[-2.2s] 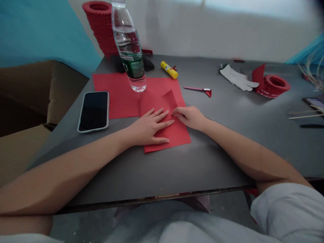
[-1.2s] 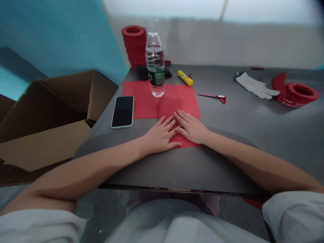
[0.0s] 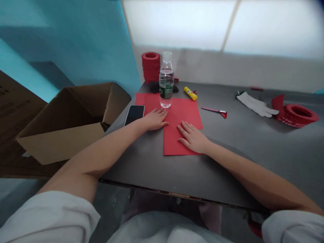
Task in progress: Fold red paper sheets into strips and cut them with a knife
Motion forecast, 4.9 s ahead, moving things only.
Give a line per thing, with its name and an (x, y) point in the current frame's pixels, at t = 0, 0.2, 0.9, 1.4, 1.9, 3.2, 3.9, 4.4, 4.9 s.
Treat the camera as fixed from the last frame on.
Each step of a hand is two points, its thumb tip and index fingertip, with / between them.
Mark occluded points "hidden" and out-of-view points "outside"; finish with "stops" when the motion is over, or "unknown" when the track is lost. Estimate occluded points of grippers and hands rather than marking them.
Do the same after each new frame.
folded red paper sheet: (181, 130) (181, 130) (181, 134) (181, 140) (180, 139) (171, 119) (183, 134) (179, 136) (178, 135)
left hand: (169, 123)/(167, 113) (169, 128)/(168, 116) (155, 143)/(169, 137) (171, 137)/(173, 136) (168, 154)/(176, 139) (176, 134)/(181, 125) (181, 148)/(182, 133) (182, 140)/(185, 132) (173, 131)/(176, 130)
right hand: (178, 139)/(178, 126) (178, 140)/(178, 126) (179, 144)/(176, 129) (178, 165)/(175, 143) (183, 154)/(182, 148) (209, 127)/(208, 118) (191, 122)/(193, 116) (188, 121)/(183, 115) (180, 131)/(176, 124)

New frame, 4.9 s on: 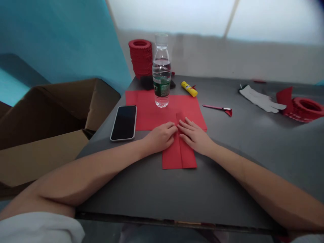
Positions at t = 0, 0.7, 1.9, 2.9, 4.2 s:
folded red paper sheet: (179, 140) (179, 141) (191, 145) stops
left hand: (173, 135)/(177, 134) (181, 144)/(181, 131) (181, 148)/(184, 134) (180, 146)/(184, 134) (180, 145)/(183, 134)
right hand: (181, 135)/(176, 126) (181, 136)/(178, 123) (184, 132)/(181, 122) (181, 116)/(185, 118) (172, 117)/(177, 120)

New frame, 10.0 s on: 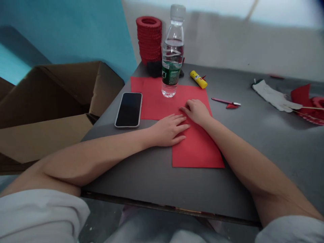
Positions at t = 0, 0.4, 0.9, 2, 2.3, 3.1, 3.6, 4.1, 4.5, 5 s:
left hand: (185, 138)/(189, 126) (185, 138)/(188, 127) (185, 138)/(189, 127) (184, 138)/(188, 126) (190, 133)/(192, 126) (201, 130)/(200, 125) (211, 144)/(203, 124) (213, 147)/(205, 123) (213, 147)/(205, 124) (215, 148)/(205, 124)
right hand: (182, 107)/(185, 108) (185, 106)/(187, 109) (184, 107)/(187, 109) (205, 126)/(202, 116) (204, 126)/(202, 116) (210, 143)/(207, 133) (222, 184)/(217, 171) (217, 143)/(210, 134) (214, 125)/(209, 121) (209, 112)/(207, 112)

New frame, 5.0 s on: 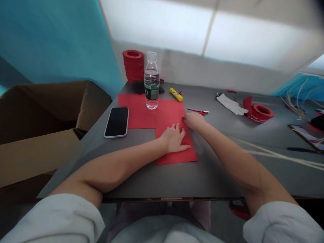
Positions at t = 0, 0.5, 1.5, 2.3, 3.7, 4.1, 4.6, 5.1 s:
folded red paper sheet: (175, 139) (175, 139) (174, 144) (167, 160) (183, 146) (179, 145) stops
left hand: (191, 147)/(183, 129) (188, 145)/(184, 128) (191, 142)/(188, 133) (181, 149)/(176, 145) (175, 154)/(175, 148) (174, 150)/(173, 147) (176, 139)/(175, 139) (174, 139)/(178, 133)
right hand: (185, 119)/(185, 120) (193, 139)/(190, 138) (194, 156)/(197, 145) (184, 151)/(182, 145) (190, 140)/(180, 134) (182, 144)/(173, 135) (182, 145)/(174, 138) (182, 145)/(176, 131)

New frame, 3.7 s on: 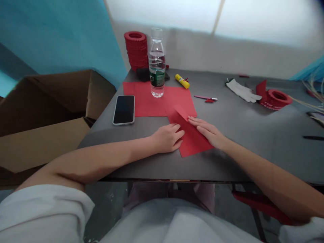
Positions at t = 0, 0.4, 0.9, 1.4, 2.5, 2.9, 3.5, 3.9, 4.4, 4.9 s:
left hand: (182, 141)/(181, 136) (181, 137)/(179, 134) (183, 127)/(182, 127) (181, 127)/(185, 121) (189, 136)/(184, 117) stops
right hand: (198, 127)/(187, 121) (189, 132)/(180, 123) (189, 133)/(180, 126) (189, 133)/(183, 119) (194, 146)/(184, 123) (193, 146)/(184, 123) unknown

